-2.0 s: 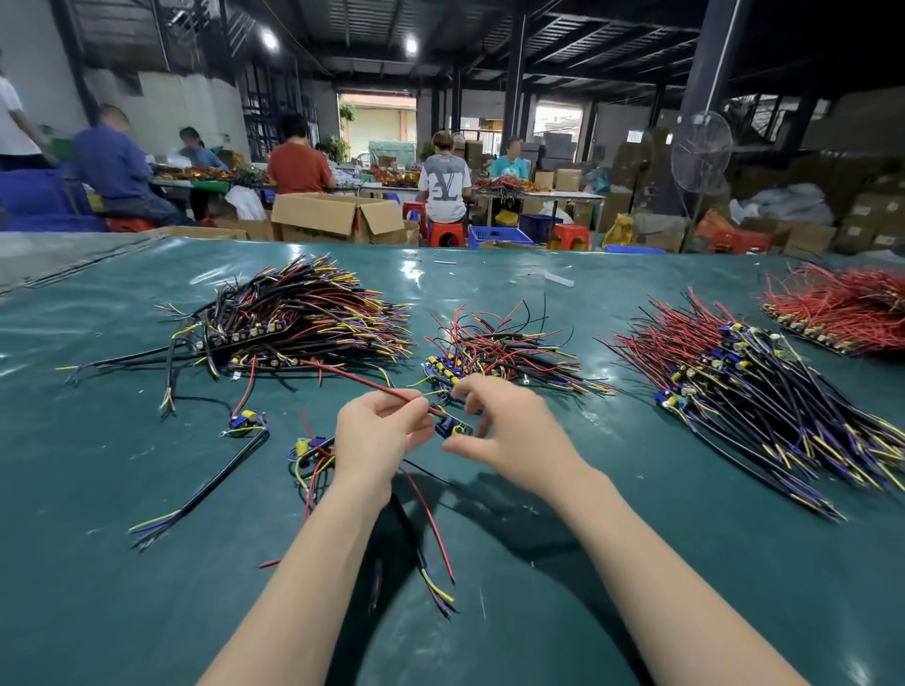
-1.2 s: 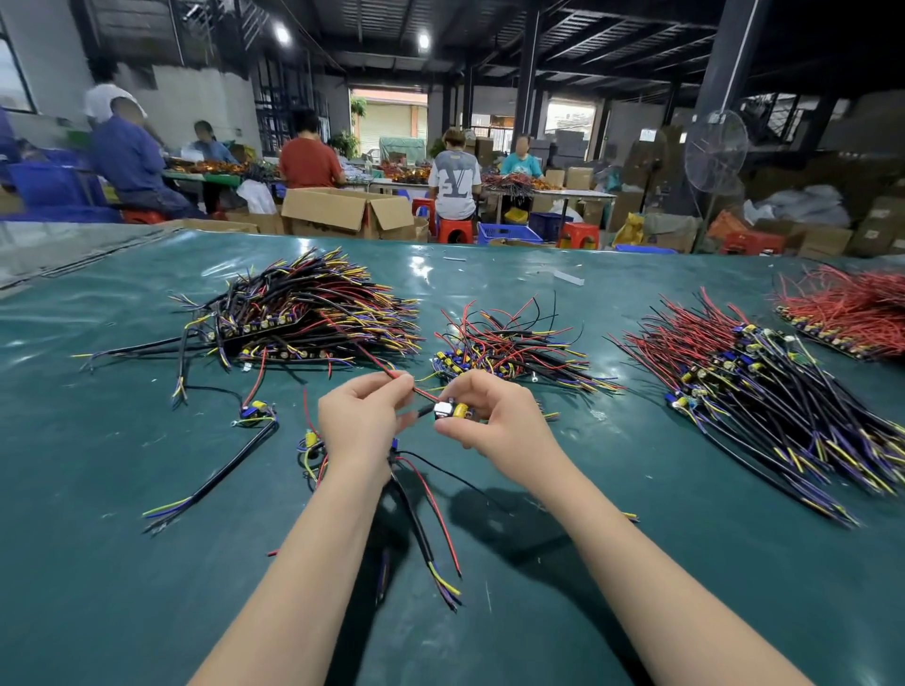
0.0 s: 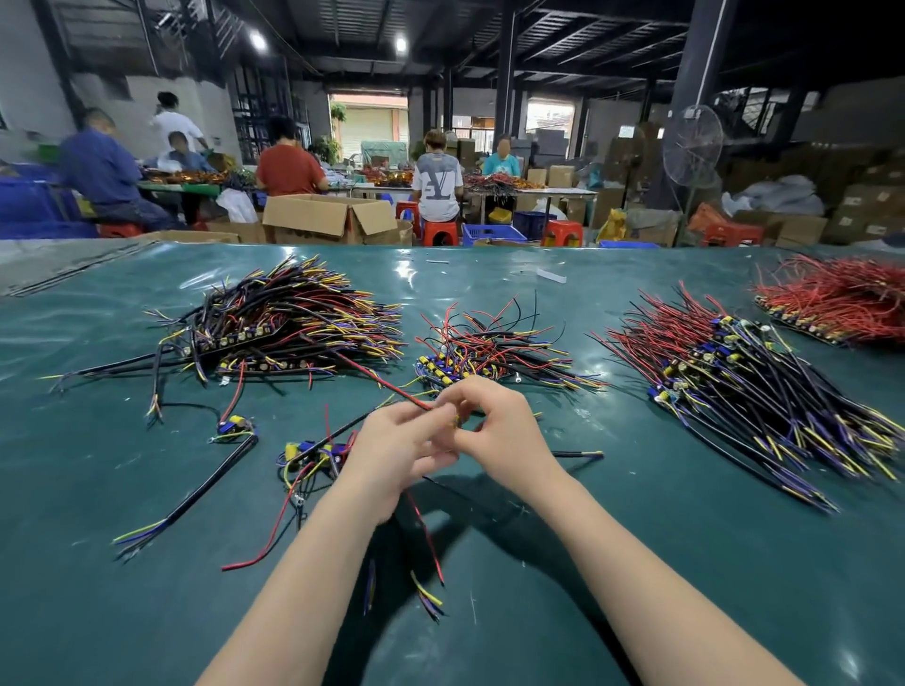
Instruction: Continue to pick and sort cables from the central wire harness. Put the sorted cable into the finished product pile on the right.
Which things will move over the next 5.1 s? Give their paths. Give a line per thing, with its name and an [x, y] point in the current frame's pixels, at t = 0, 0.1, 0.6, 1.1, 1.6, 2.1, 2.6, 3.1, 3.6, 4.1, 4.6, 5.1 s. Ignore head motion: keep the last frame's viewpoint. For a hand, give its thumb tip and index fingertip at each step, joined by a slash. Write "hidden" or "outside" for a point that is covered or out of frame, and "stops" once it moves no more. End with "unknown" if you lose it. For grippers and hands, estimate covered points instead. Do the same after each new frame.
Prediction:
cable assembly with blue-yellow module and red lead: [452, 420] [449, 418] [430, 418] [398, 419] [374, 408] [351, 404] [379, 393] [505, 401] [625, 412] [652, 409] [661, 404] [664, 405]
cable assembly with blue-yellow module and red lead: hidden hidden hidden hidden hidden [369, 457] hidden hidden hidden hidden hidden [397, 449]
wire harness strip of joined blue-yellow modules: [310, 453] [310, 453] [310, 453] [310, 453] [310, 453] [310, 453] [310, 453] [310, 453] [310, 453] [310, 453] [310, 453] [350, 442]
left hand: [450, 407]/[454, 410] [444, 412]/[451, 416] [431, 402]/[433, 407] [430, 420]/[404, 401] [401, 402]/[374, 387] [366, 390]/[362, 391] [407, 383]/[388, 383] [453, 405]/[441, 372] [451, 419]/[451, 408] [453, 427]/[460, 417] [417, 404]/[425, 389] [379, 438]/[381, 391]
right hand: [432, 430]/[431, 411] [434, 433]/[430, 403] [448, 423]/[461, 433] [451, 430]/[474, 445] [472, 428]/[502, 443] [511, 404]/[532, 421] [495, 363]/[494, 350] [501, 387]/[493, 381] [636, 413]/[635, 405] [634, 420]/[640, 414] [624, 411]/[634, 395] [413, 448]/[416, 452]

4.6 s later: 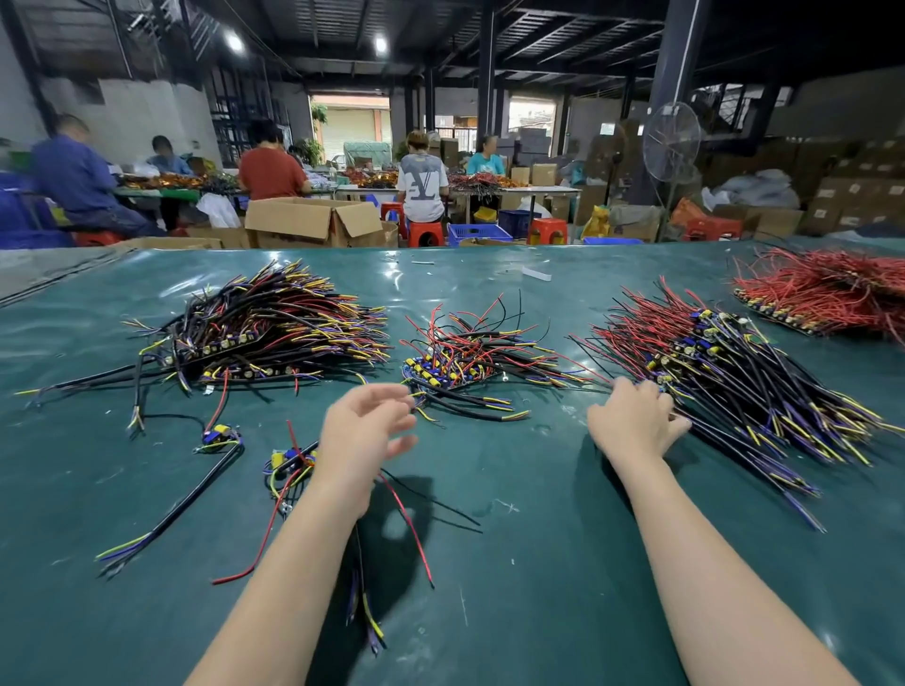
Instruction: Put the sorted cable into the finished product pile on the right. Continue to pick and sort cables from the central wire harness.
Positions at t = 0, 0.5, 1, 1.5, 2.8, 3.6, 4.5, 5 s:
cable assembly with blue-yellow module and red lead: hidden [385, 453] [418, 434] [431, 417] [437, 420] [442, 426] [426, 442] [441, 463]
wire harness strip of joined blue-yellow modules: [291, 461] [338, 448] [378, 437] [377, 416] [255, 437] stops
left hand: [404, 407]/[412, 393] [367, 443]/[368, 395] [392, 410]/[358, 373] [416, 421]/[391, 387] [440, 409]/[438, 435] [456, 445]/[447, 417] [436, 421]/[445, 434] [445, 458]/[445, 459]
right hand: [609, 406]/[618, 391] [401, 451]/[405, 455] [409, 424]/[424, 440] [432, 411]/[432, 419] [445, 416]/[439, 404] [443, 406]/[448, 411] [428, 424]/[430, 418] [467, 408]/[464, 401]

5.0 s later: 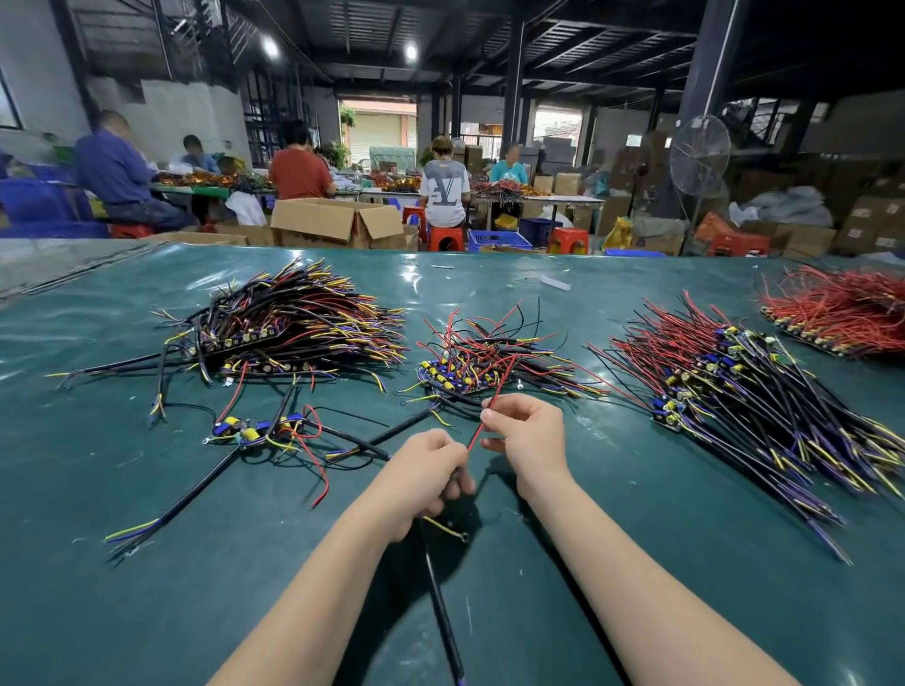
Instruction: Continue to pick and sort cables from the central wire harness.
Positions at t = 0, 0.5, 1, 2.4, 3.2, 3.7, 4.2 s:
cable assembly with blue-yellow module and red lead: [452, 467] [437, 465] [443, 462] [443, 454] [437, 454] [438, 464] [452, 480]
left hand: [456, 462]/[457, 463] [444, 449]/[463, 460] [466, 451]/[469, 479] [446, 447]/[458, 465] [454, 445]/[456, 461] [447, 447]/[456, 452] [452, 473]/[474, 470]
right hand: [480, 413]/[479, 406] [500, 393]/[506, 382] [525, 388]/[531, 378] [451, 433]/[452, 421] [462, 412]/[461, 411] [478, 412]/[481, 405] [483, 408]/[485, 396]

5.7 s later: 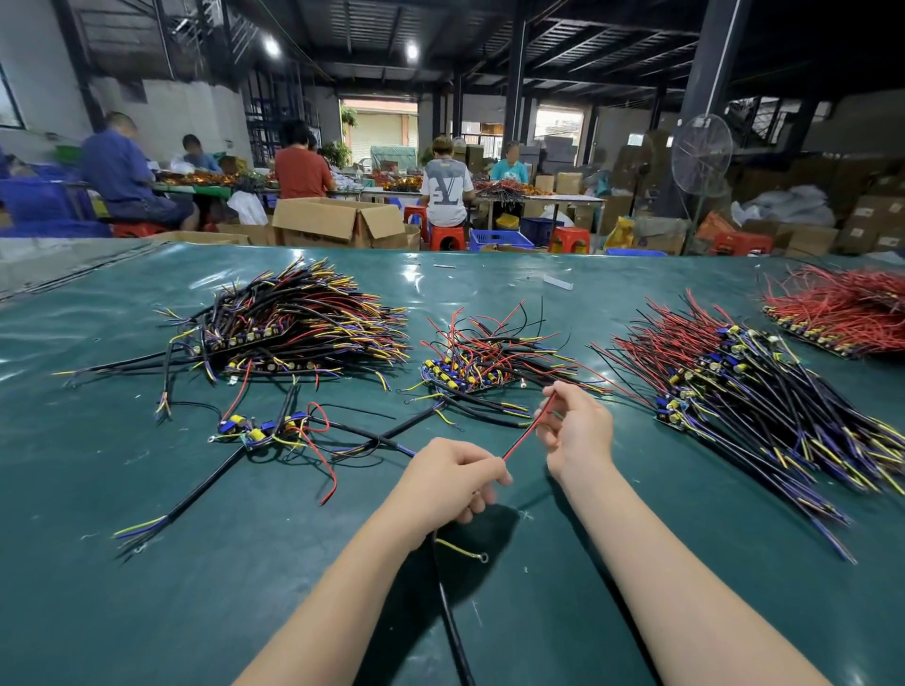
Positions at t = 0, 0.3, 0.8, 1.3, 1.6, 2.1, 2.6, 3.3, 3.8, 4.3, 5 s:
cable assembly with blue-yellow module and red lead: [478, 481] [472, 481] [445, 444] [458, 485] [447, 504] [392, 410] [396, 382] [412, 389] [439, 400] [449, 400] [411, 372]
left hand: [500, 472]/[510, 485] [489, 464]/[501, 439] [470, 445]/[451, 434] [484, 489]/[464, 472] [468, 520]/[455, 493] [403, 409]/[401, 394] [392, 377]/[388, 363] [431, 422]/[430, 408] [444, 419]/[443, 409] [454, 414]/[458, 415] [436, 398]/[437, 402]
right hand: [550, 388]/[547, 391] [537, 376]/[522, 392] [448, 427]/[455, 432] [472, 412]/[478, 413] [522, 396]/[530, 395] [407, 455]/[427, 480] [412, 431]/[408, 452] [420, 438]/[424, 455] [429, 452]/[439, 456] [434, 448]/[440, 455] [433, 414]/[424, 424]

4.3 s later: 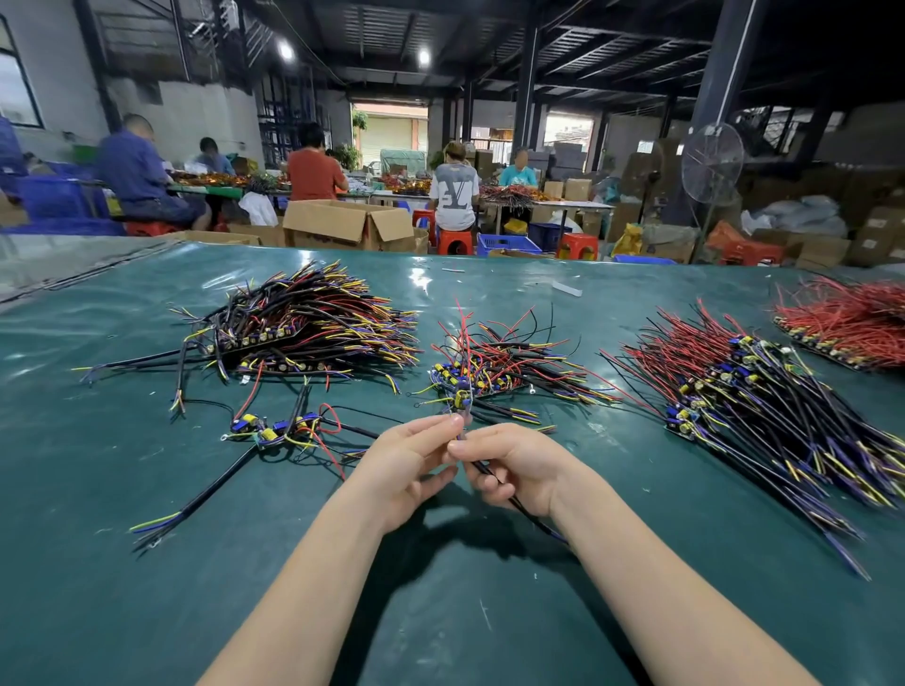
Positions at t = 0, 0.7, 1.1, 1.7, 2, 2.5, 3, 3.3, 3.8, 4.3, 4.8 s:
cable assembly with blue-yellow module and red lead: [461, 405] [424, 376] [420, 383] [432, 385] [436, 394] [402, 381] [351, 370] [317, 378] [288, 377] stops
left hand: [465, 419]/[470, 419] [448, 402]/[450, 406] [432, 404]/[434, 412] [430, 406]/[434, 439] [450, 414]/[465, 431] [420, 395]/[428, 408] [364, 383]/[374, 396] [335, 385]/[348, 400] [304, 385]/[317, 396] stops
right hand: [445, 451]/[452, 459] [445, 418]/[436, 428] [436, 438]/[437, 445] [445, 438]/[442, 447] [441, 449]/[441, 448] [427, 439]/[422, 449] [398, 452]/[406, 465] [382, 470]/[394, 484] [413, 483]/[412, 487] [413, 482]/[437, 485] [401, 494]/[423, 498]

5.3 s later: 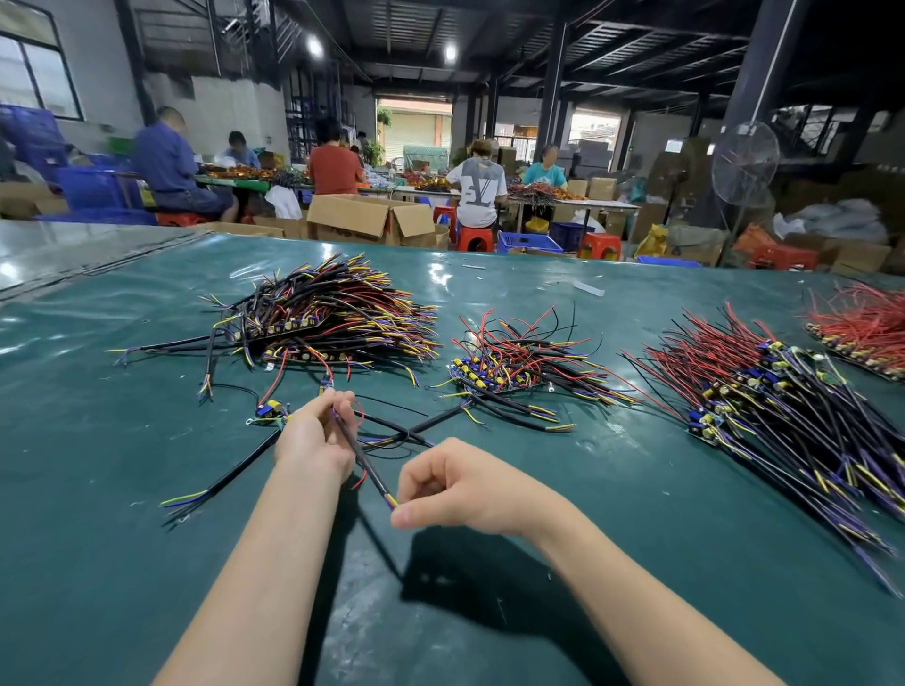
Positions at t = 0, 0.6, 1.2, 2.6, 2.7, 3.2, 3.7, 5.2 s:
cable assembly with blue-yellow module and red lead: [325, 395] [288, 376] [293, 363] [292, 357] [286, 363] [299, 361] [472, 404] [475, 419]
left hand: [337, 389]/[339, 392] [312, 371]/[309, 379] [315, 362]/[323, 375] [312, 359]/[313, 374] [307, 364]/[307, 379] [319, 360]/[321, 373] [472, 425]/[469, 436] [482, 430]/[471, 448]
right hand: [384, 515]/[410, 518] [388, 496]/[420, 517] [415, 459]/[418, 487] [382, 477]/[397, 503] [399, 482]/[415, 508] [367, 509]/[380, 541] [480, 395]/[478, 404] [468, 399]/[483, 409]

